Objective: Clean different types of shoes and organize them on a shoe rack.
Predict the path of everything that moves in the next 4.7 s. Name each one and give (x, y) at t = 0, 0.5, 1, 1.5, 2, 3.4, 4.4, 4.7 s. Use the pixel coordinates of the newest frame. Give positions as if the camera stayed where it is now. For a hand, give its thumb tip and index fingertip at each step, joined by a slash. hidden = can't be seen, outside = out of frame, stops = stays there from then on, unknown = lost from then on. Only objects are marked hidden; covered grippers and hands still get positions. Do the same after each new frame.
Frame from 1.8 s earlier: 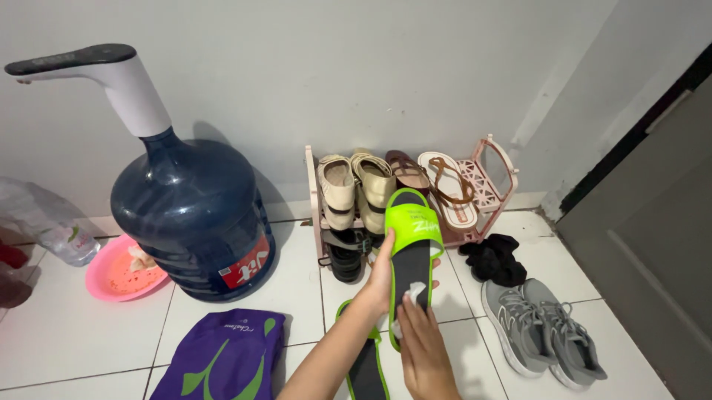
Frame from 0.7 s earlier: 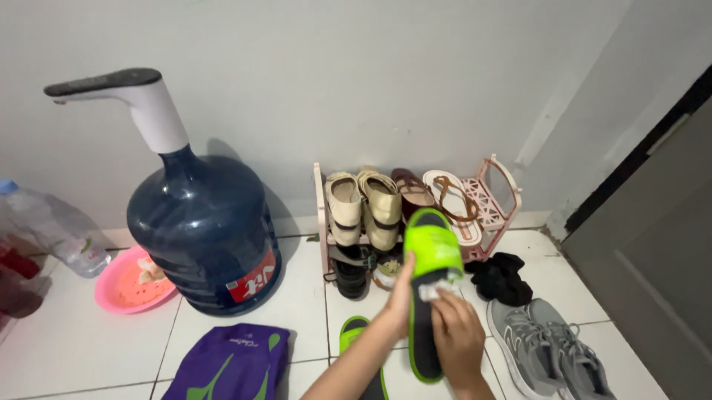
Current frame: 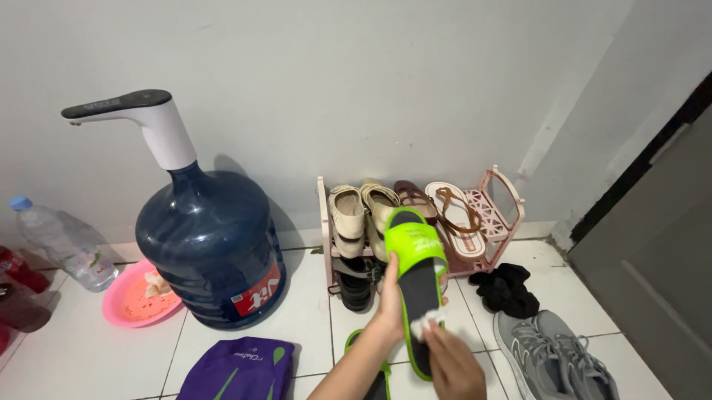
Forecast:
green and black slide sandal: (419, 287) (443, 308) (456, 303) (427, 289) (458, 307) (450, 286) (535, 218) (513, 213)
white wipe: (425, 324) (428, 324) (430, 323) (433, 323) hidden (453, 354) hidden hidden
left hand: (388, 252)/(435, 263) (425, 276)/(448, 284) (434, 280)/(454, 289) (404, 255)/(442, 266) (439, 286)/(463, 290) (411, 249)/(452, 259) (490, 283)/(502, 295) (455, 346)/(443, 362)
right hand: (433, 349)/(426, 331) (439, 299)/(440, 279) (447, 282)/(451, 259) (434, 341)/(432, 329) (448, 287)/(451, 262) (456, 386)/(454, 360) (535, 285)/(537, 278) (523, 275)/(525, 268)

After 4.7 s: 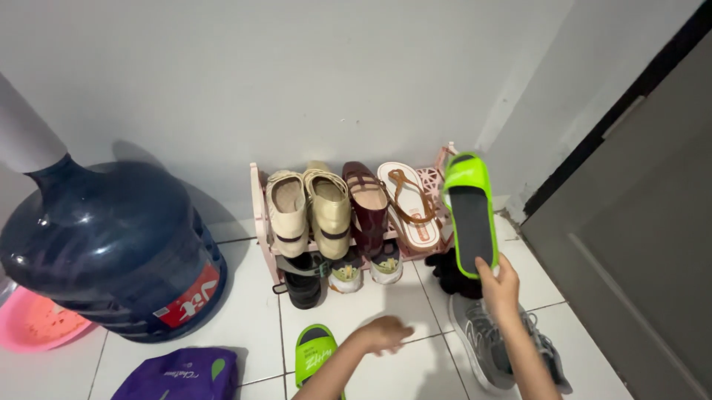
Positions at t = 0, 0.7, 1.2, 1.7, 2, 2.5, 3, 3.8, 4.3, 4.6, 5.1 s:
green and black slide sandal: (471, 213) (422, 324) (457, 345) stops
green and black slide sandal: (317, 362) (326, 382) (345, 379) (394, 362) (412, 384) (427, 368) (422, 356) (433, 345) (437, 324) (415, 304) (402, 303)
white wipe: hidden hidden (438, 360) (410, 347) (404, 304) (418, 290) (420, 282) (424, 269) (409, 296) (399, 314) (400, 347)
left hand: (412, 331)/(400, 346) (337, 391)/(293, 371) (340, 373)/(340, 371) (376, 339)/(392, 339) (375, 343)/(402, 350) (389, 327)/(416, 330) (379, 322)/(416, 326) (396, 308)/(427, 312) (398, 300)/(422, 300) (381, 285)/(422, 292) (364, 286)/(411, 287)
right hand: (479, 258)/(481, 250) (420, 378)/(422, 376) (431, 368)/(435, 365) (390, 365)/(389, 344) (394, 339)/(400, 307) (399, 330)/(416, 294) (390, 371)/(405, 333) (402, 307)/(421, 275) (412, 310)/(417, 286) (388, 365)/(402, 323) outside/(402, 352)

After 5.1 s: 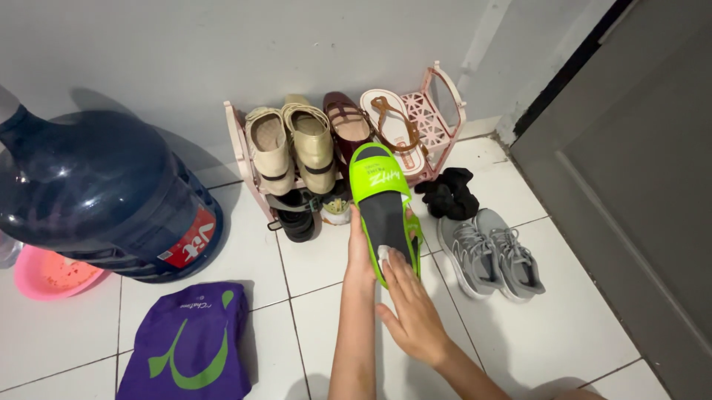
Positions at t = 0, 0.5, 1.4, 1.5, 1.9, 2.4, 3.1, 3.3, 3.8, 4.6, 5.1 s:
green and black slide sandal: (415, 239) (415, 239) (415, 239) (415, 239) (415, 239) (415, 239) (394, 224) (396, 231) (447, 193) (397, 203) (377, 217)
green and black slide sandal: (383, 213) (411, 226) (385, 183) (384, 183) (373, 191) (369, 218) (374, 244) (371, 241) (338, 216) (366, 212) (378, 219)
white wipe: (385, 254) (411, 156) (398, 215) (402, 216) (402, 258) (387, 270) (371, 284) stops
left hand: (351, 205)/(397, 202) (387, 212)/(411, 209) (353, 168)/(403, 167) (351, 172)/(400, 167) (335, 186)/(388, 181) (370, 229)/(373, 209) (357, 254)/(365, 230) (363, 262)/(358, 223) (350, 249)/(347, 230) (381, 241)/(377, 222) (397, 248)/(397, 231)
right hand: (379, 302)/(388, 259) (391, 194)/(406, 165) (382, 272)/(398, 219) (389, 276)/(405, 223) (397, 303)/(401, 265) (369, 299)/(368, 290) (401, 235)/(401, 207) (410, 224)/(408, 219) (476, 179)/(479, 184) (427, 182)/(433, 184) (403, 183)/(409, 187)

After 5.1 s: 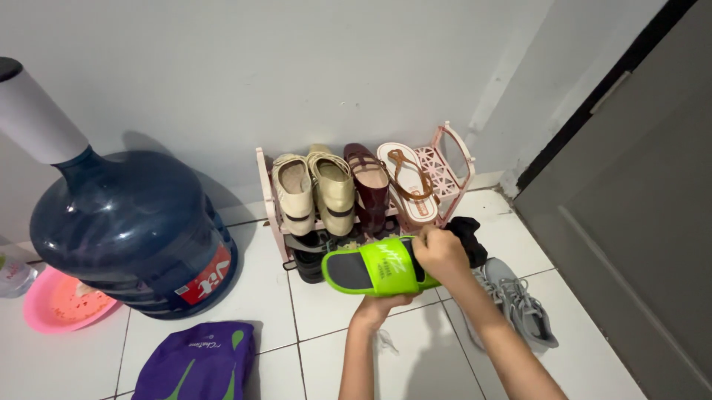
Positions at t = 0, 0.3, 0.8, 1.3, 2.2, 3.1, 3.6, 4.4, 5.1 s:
green and black slide sandal: (398, 267) (388, 254) (419, 247) (453, 176) (440, 175) stops
green and black slide sandal: (392, 270) (375, 251) (405, 237) (448, 166) (435, 167) stops
gray sneaker: (476, 317) (476, 317) (476, 317) (476, 317) (476, 317) (476, 317) (476, 317) (467, 300) (403, 306)
gray sneaker: (521, 304) (521, 304) (521, 304) (521, 304) (521, 304) (521, 304) (521, 304) (516, 301) (452, 306)
black socks: (467, 238) (467, 238) (467, 238) (467, 238) (467, 238) (467, 238) (467, 238) (467, 238) (446, 244)
left hand: (409, 301)/(409, 283) (383, 280)/(389, 256) (404, 254)/(400, 239) (448, 226)/(439, 212) (442, 227)/(428, 210) (444, 240)/(442, 230) (463, 260)/(456, 250) (481, 298)/(478, 289) (413, 299)/(409, 297)
right hand: (417, 236)/(421, 240) (413, 245)/(404, 245) (452, 280)/(444, 270) (470, 212)/(467, 210) (455, 206)/(453, 209) (476, 212)/(458, 217) (479, 264)/(473, 263) (483, 305)/(483, 291) (432, 316)/(422, 298)

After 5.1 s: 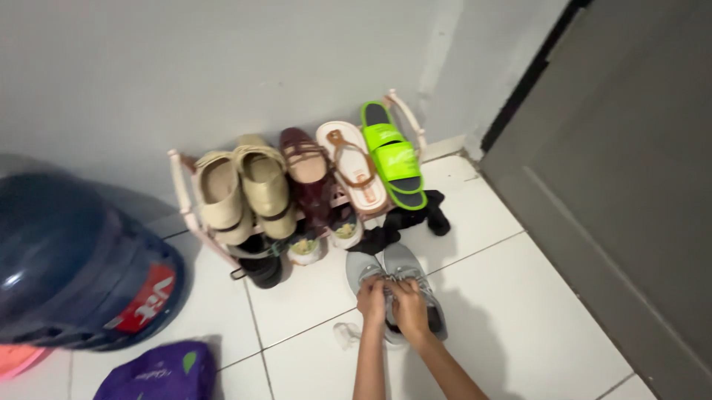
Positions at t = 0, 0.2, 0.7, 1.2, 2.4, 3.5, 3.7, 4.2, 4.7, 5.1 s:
white wipe: (346, 334) (345, 330) (344, 321) (344, 317) hidden (324, 268) (308, 288) (310, 284) (333, 273) (312, 294)
gray sneaker: (370, 291) (361, 295) (355, 289) (355, 289) (319, 313) (323, 328) (320, 330) (322, 331) (329, 322) (331, 325)
gray sneaker: (416, 289) (400, 291) (385, 308) stops
left hand: (381, 281)/(378, 278) (354, 287)/(352, 280) (337, 291)/(329, 290) (329, 322)/(319, 315) (294, 286)/(332, 291) (294, 291)/(326, 295) (289, 292)/(329, 301) (293, 290)/(319, 296) (295, 285)/(330, 291) (304, 285)/(337, 295)
right hand: (399, 299)/(387, 282) (384, 295)/(372, 279) (349, 345)/(342, 327) (351, 330)/(346, 318) (333, 353)/(325, 326) (328, 279)/(325, 271) (320, 298)/(311, 291) (323, 296)/(311, 291) (343, 284)/(332, 276) (331, 299)/(318, 292)

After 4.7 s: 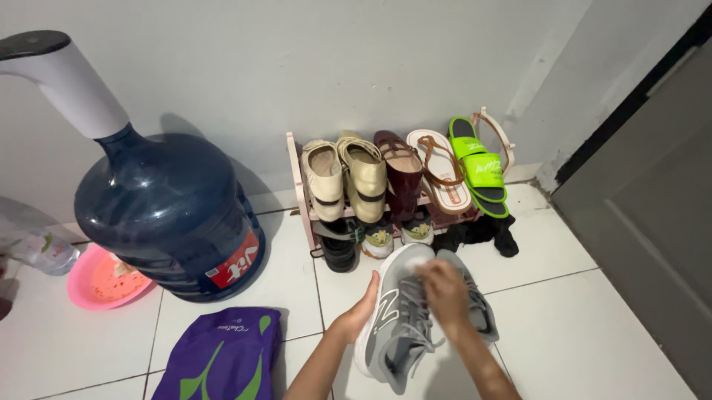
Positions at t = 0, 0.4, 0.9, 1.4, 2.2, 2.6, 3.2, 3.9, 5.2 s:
white wipe: (416, 264) (395, 280) (403, 262) (425, 254) (394, 307) (412, 262) (427, 258) hidden (419, 258)
gray sneaker: (398, 316) (399, 320) (397, 316) (389, 311) (374, 299) (378, 308) (386, 304) (390, 292) (409, 318)
left hand: (374, 273)/(400, 289) (380, 276)/(405, 295) (373, 272)/(408, 291) (367, 271)/(409, 296) (365, 277)/(391, 292) (361, 283)/(383, 287) (378, 278)/(398, 283) (356, 262)/(398, 269) (394, 276)/(403, 273)
right hand: (423, 277)/(414, 268) (411, 288)/(401, 279) (415, 270)/(406, 259) (433, 264)/(429, 255) (397, 304)/(399, 302) (416, 274)/(416, 268) (429, 266)/(430, 261) (423, 302)/(417, 300) (413, 276)/(415, 273)

